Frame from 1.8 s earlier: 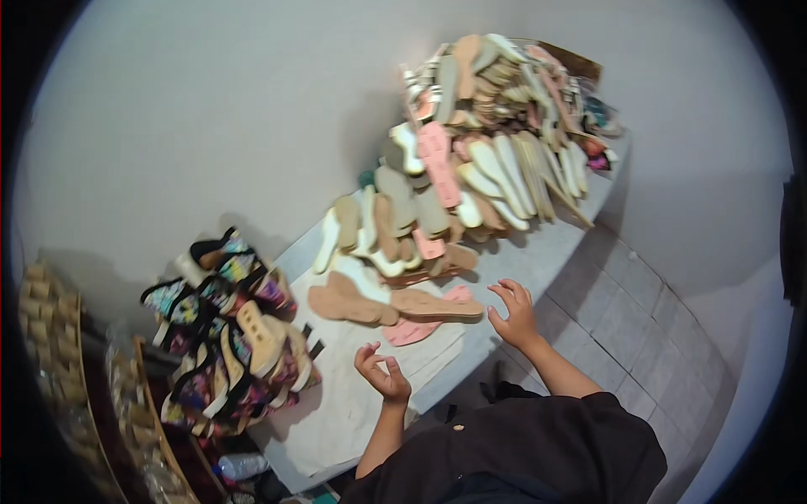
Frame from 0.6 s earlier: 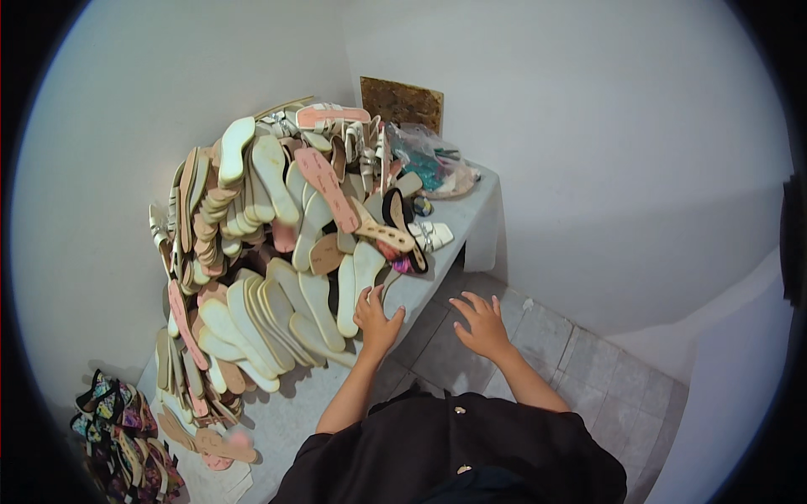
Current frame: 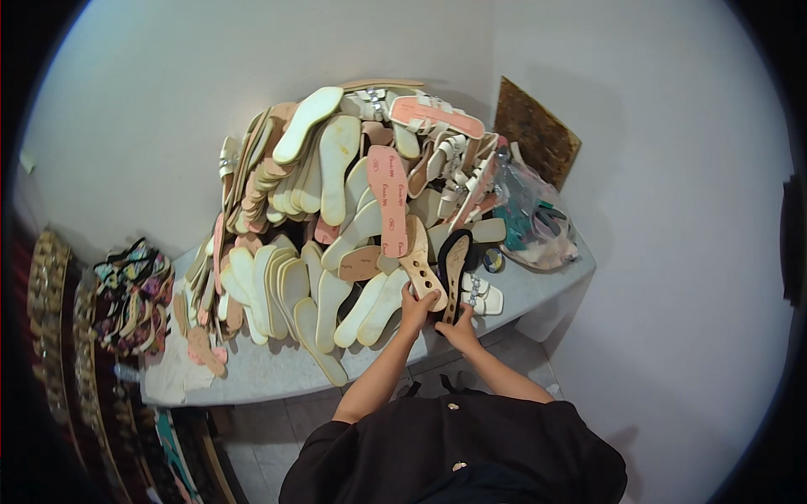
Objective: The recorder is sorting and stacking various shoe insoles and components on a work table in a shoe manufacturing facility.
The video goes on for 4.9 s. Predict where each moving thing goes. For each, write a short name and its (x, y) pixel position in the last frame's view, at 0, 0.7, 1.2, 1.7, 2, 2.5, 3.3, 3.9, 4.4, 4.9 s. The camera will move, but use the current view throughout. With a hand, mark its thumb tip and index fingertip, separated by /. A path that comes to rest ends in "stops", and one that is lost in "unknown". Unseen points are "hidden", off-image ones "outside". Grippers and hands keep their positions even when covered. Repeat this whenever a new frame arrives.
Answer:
wooden wedge sole with holes: (421, 265) (437, 317) (279, 417) (192, 438) (156, 408) (102, 354) (115, 308) stops
black-trimmed floral wedge sole: (453, 276) (520, 288) (313, 376) (197, 415) (161, 388) (121, 341) (115, 312) stops
left hand: (435, 289)/(419, 283) (428, 348)/(426, 336) (280, 442)/(277, 420) (226, 469)/(208, 447) (172, 434)/(170, 422) (100, 375)/(106, 365) (103, 307)/(110, 302) (102, 313)/(105, 308) (109, 318)/(106, 316) (110, 319)/(107, 318)
right hand: (435, 325)/(461, 304) (523, 298)/(554, 266) (330, 379)/(339, 338) (214, 422)/(208, 391) (178, 394)/(172, 370) (136, 359)/(137, 342) (117, 322)/(121, 313) (123, 323)/(127, 313) (124, 324)/(122, 313) (121, 321)/(117, 311)

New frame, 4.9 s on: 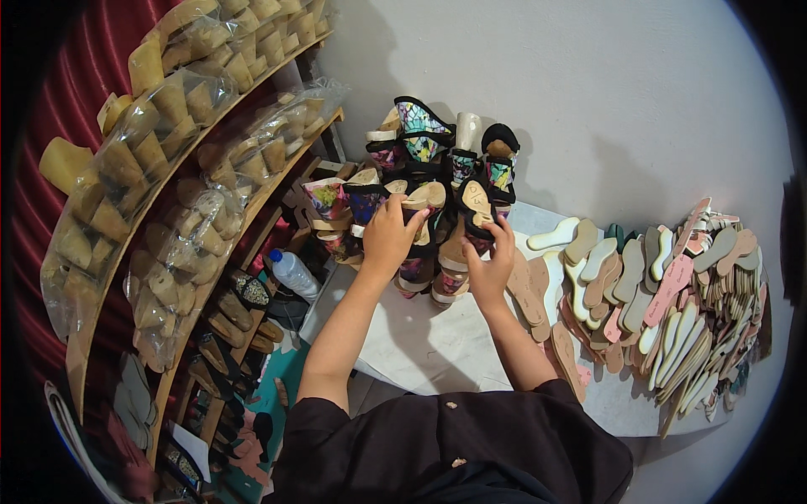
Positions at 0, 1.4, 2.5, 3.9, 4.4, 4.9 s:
black-trimmed floral wedge sole: (475, 212) (469, 229) stops
bunch of tan insoles: (530, 296) (530, 296) (530, 296) (595, 279) (587, 291) (587, 291)
stack of tan-and-white insoles: (566, 360) (566, 360) (563, 353) (634, 317) (649, 285) (642, 300)
left hand: (425, 214)/(402, 200) (425, 243)/(386, 207) (515, 322)/(503, 321) (597, 316)/(590, 307) (560, 359)/(552, 329) (549, 372)/(546, 343)
right hand: (467, 243)/(485, 226) (455, 264)/(503, 232) (550, 385)/(573, 369) (633, 351)/(640, 340) (647, 317)/(654, 305) (624, 348)/(643, 329)

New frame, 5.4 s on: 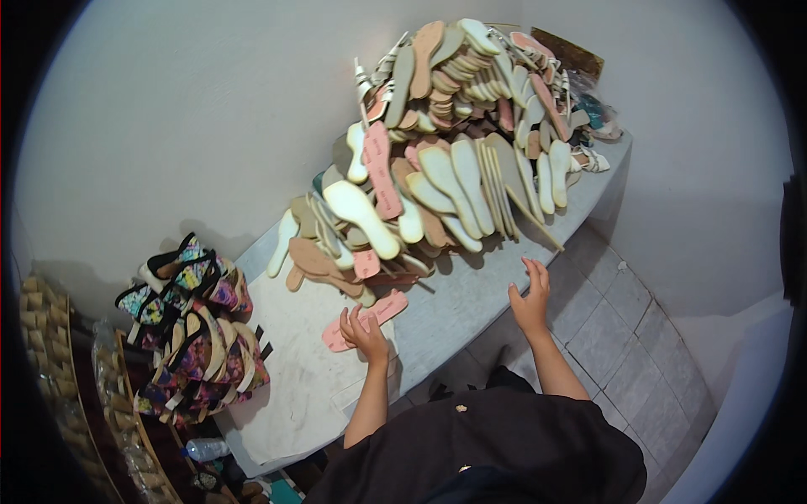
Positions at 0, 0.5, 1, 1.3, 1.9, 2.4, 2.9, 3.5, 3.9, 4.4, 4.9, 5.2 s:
pink insole with grey back: (550, 105) (550, 105) (550, 105) (550, 105) (550, 105) (550, 105) (550, 105) (550, 105) (552, 107) (541, 117) (540, 131) (560, 128)
white strappy sandal with pink footbed: (535, 50) (535, 50) (535, 50) (535, 50) (535, 50) (535, 50) (535, 50) (518, 53) (547, 47) (551, 70) (554, 82) (554, 82)
white strappy sandal: hidden hidden (549, 74) (549, 74) (549, 74) (549, 75) (560, 53) (564, 74) stops
left hand: (374, 316)/(359, 309) (561, 235)/(550, 220) (569, 166)/(560, 154) (565, 148)/(556, 138) (561, 119)/(547, 106) (584, 126)/(572, 117) (566, 105)/(558, 91) (540, 114)/(524, 97) (542, 112)/(529, 97) (556, 138)/(543, 135) (552, 144)/(540, 146) (571, 147)/(556, 146)
right hand: (513, 287)/(524, 261) (586, 248)/(589, 227) (607, 188)/(606, 173) (606, 164)/(604, 150) (570, 83)/(565, 67) (546, 87)/(546, 75) (570, 47)/(577, 36) (534, 72)/(528, 63) (561, 61)/(557, 58) (567, 86)/(558, 70) (570, 122)/(560, 99) (577, 140)/(563, 136)

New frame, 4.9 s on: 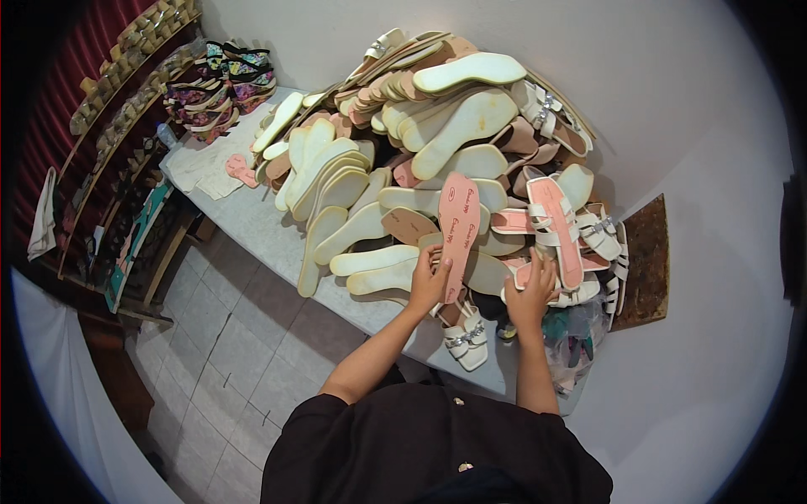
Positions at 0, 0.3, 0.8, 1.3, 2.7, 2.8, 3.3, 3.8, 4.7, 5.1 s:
pink insole with grey back: (241, 170) (241, 170) (241, 170) (241, 170) (241, 170) (241, 170) (244, 172) (208, 165) (240, 208) (216, 173)
pink insole with grey back: (456, 236) (460, 254) (315, 232) (254, 220) (262, 227) (262, 227) (262, 227) (262, 227) (257, 215) (210, 184)
left hand: (449, 260)/(441, 247) (435, 278)/(434, 259) (320, 253)/(335, 249) (252, 240)/(250, 227) (256, 242)/(256, 218) (253, 232)/(251, 209) (258, 193)/(266, 169) (226, 195)/(228, 191) (253, 235)/(256, 209) (214, 199)/(210, 182)
right hand: (508, 281)/(534, 252) (450, 285)/(458, 268) (317, 260)/(322, 243) (324, 245)/(331, 229) (286, 223)/(302, 206) (283, 231)/(297, 215) (265, 246)/(273, 229) (254, 227)/(265, 218) (264, 263)/(274, 257) (244, 222)/(257, 205)

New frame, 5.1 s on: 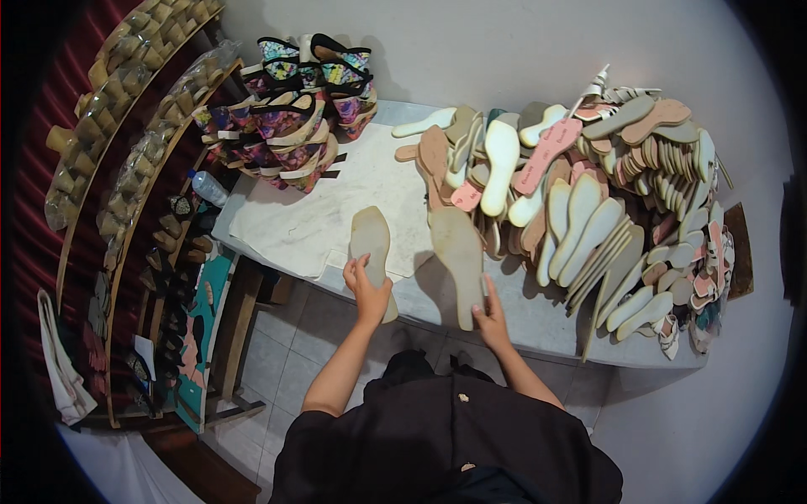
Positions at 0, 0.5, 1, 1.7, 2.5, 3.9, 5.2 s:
stack of tan-and-white insoles: (499, 166) (499, 166) (499, 166) (407, 222) (412, 250) stops
pink insole with grey back: (460, 262) (397, 243) (384, 239) (384, 239) hidden hidden hidden
pink insole with grey back: (372, 261) (359, 241) stops
left hand: (385, 282)/(369, 258) (377, 269)/(370, 245) (382, 267)/(381, 245) (376, 258)/(376, 239) (395, 289)/(400, 277) (414, 287)/(418, 266) (390, 267)/(389, 254)
right hand: (472, 308)/(482, 281) (411, 286)/(423, 267) (420, 263)/(438, 242) (417, 265)/(424, 241) (402, 292)/(422, 273) (460, 220)/(465, 199) (412, 299)/(403, 291)

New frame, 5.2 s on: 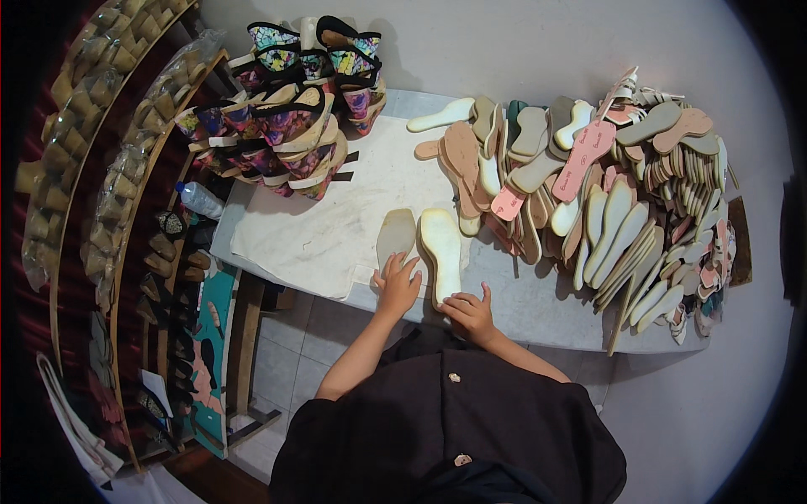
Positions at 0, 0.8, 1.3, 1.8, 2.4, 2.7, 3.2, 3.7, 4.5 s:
bunch of grey insoles: (530, 132) (530, 132) (533, 131) (488, 144) (414, 230) (419, 238) (455, 239) (435, 249) (440, 255)
left hand: (420, 276)/(417, 261) (437, 283)/(439, 260) (450, 287)/(455, 266) (450, 265)/(451, 249) (430, 251)/(425, 238) (434, 262)/(435, 249) (405, 252)/(406, 243) (424, 264)/(420, 252) (427, 265)/(421, 251)
right hand: (451, 311)/(442, 305) (455, 322)/(445, 308) (516, 163)/(520, 144) (518, 203)/(513, 189) (432, 308)/(438, 262) (420, 308)/(451, 250) (451, 294)/(478, 256) (436, 298)/(458, 264) (445, 300)/(458, 277)

